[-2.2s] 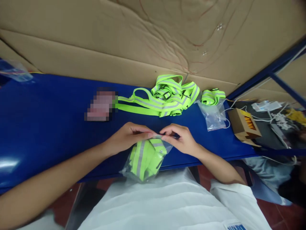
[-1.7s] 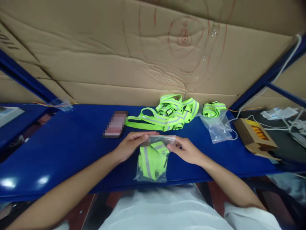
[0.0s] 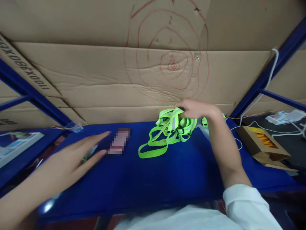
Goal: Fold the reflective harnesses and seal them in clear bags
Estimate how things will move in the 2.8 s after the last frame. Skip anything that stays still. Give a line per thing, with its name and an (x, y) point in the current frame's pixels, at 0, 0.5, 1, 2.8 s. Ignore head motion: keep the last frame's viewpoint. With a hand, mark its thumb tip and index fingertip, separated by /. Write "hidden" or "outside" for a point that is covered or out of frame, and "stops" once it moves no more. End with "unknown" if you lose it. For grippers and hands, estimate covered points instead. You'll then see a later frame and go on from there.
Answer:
clear bag with folded green harness: (87, 155) (58, 172) stops
neon green reflective harness with black buckle: (165, 130) (176, 115) (158, 115) (164, 129)
left hand: (102, 154)/(107, 135) (177, 121)/(183, 87) (154, 88)/(154, 88) (160, 114)/(162, 111)
right hand: (182, 116)/(178, 116) (193, 95)/(186, 86) (170, 120)/(162, 113) (171, 95)/(170, 96)

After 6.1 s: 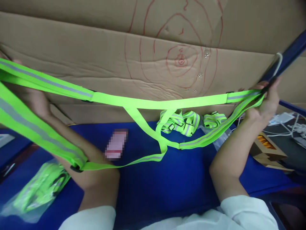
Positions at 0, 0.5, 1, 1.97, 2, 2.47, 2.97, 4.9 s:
neon green reflective harness with black buckle: (153, 118) hidden hidden (170, 155) (170, 155) (170, 154) (171, 158) (170, 125)

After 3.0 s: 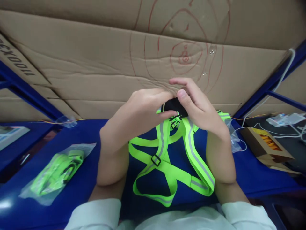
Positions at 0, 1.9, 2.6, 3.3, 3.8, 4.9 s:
neon green reflective harness with black buckle: (172, 153) (172, 122) (170, 120) (168, 121) (168, 123) (167, 126)
left hand: (175, 113)/(173, 102) (170, 82)/(170, 83) (174, 71)/(172, 84) (185, 84)/(177, 89) (184, 96)/(179, 91) (184, 113)/(186, 104)

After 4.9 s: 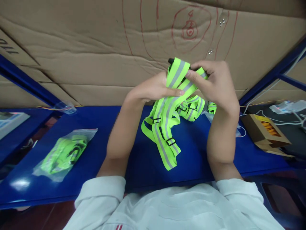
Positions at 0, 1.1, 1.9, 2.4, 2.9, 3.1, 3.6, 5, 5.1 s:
neon green reflective harness with black buckle: (168, 110) (170, 104) (171, 108) (176, 97) (174, 97) (168, 96) (169, 100) (180, 96) (181, 97)
left hand: (186, 96)/(188, 86) (181, 103)/(181, 96) (187, 102)/(189, 94) (193, 97)/(193, 95) (187, 101)/(183, 99) (184, 95)/(180, 91) (184, 95)/(181, 96) (194, 96)/(196, 86) (194, 96)/(196, 89)
right hand: (183, 73)/(183, 78) (182, 65)/(180, 79) (177, 74)/(181, 71) (195, 55)/(195, 55) (184, 61)/(179, 75) (180, 60)/(176, 66) (170, 74)/(173, 77) (183, 67)/(180, 59) (185, 67)/(183, 66)

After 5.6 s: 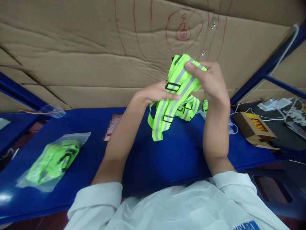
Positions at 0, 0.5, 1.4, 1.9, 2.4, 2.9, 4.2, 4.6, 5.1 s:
neon green reflective harness with black buckle: (175, 93) (170, 96) (170, 100) (174, 103) (176, 108) (182, 93) (181, 93) (180, 92) (183, 88)
left hand: (183, 102)/(185, 92) (180, 98)/(182, 89) (179, 97)/(181, 86) (185, 93)/(187, 93) (183, 108)/(185, 105) (184, 89)/(183, 86) (186, 96)/(186, 95) (180, 95)/(171, 97) (182, 92)/(177, 92)
right hand: (186, 63)/(184, 75) (179, 60)/(180, 67) (167, 85)/(162, 66) (169, 80)/(170, 71) (171, 92)/(168, 78) (182, 75)/(185, 64) (180, 74)/(184, 72) (179, 75)/(183, 73) (189, 68)/(189, 67)

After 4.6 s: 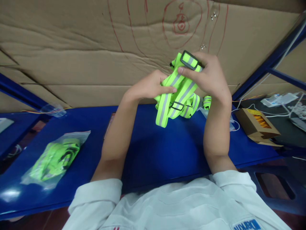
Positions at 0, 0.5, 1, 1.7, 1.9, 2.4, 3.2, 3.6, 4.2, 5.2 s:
neon green reflective harness with black buckle: (178, 88) (181, 83) (180, 92) (178, 93) (180, 93) (180, 91) (180, 93) (170, 92) (175, 94) (191, 74)
left hand: (178, 91)/(169, 94) (179, 88)/(176, 88) (183, 94)/(179, 95) (188, 96)/(188, 86) (184, 97)/(187, 92) (190, 97)/(192, 85) (189, 108)/(193, 98) (183, 103)/(186, 96) (184, 106)/(190, 93) (190, 104)/(186, 104)
right hand: (176, 69)/(180, 67) (186, 61)/(186, 61) (178, 72)/(179, 68) (179, 70)/(178, 61) (176, 73)/(177, 65) (178, 68)/(178, 63) (182, 56)/(178, 65) (178, 48)/(180, 61) (172, 85)/(171, 68) (197, 63)/(194, 62)

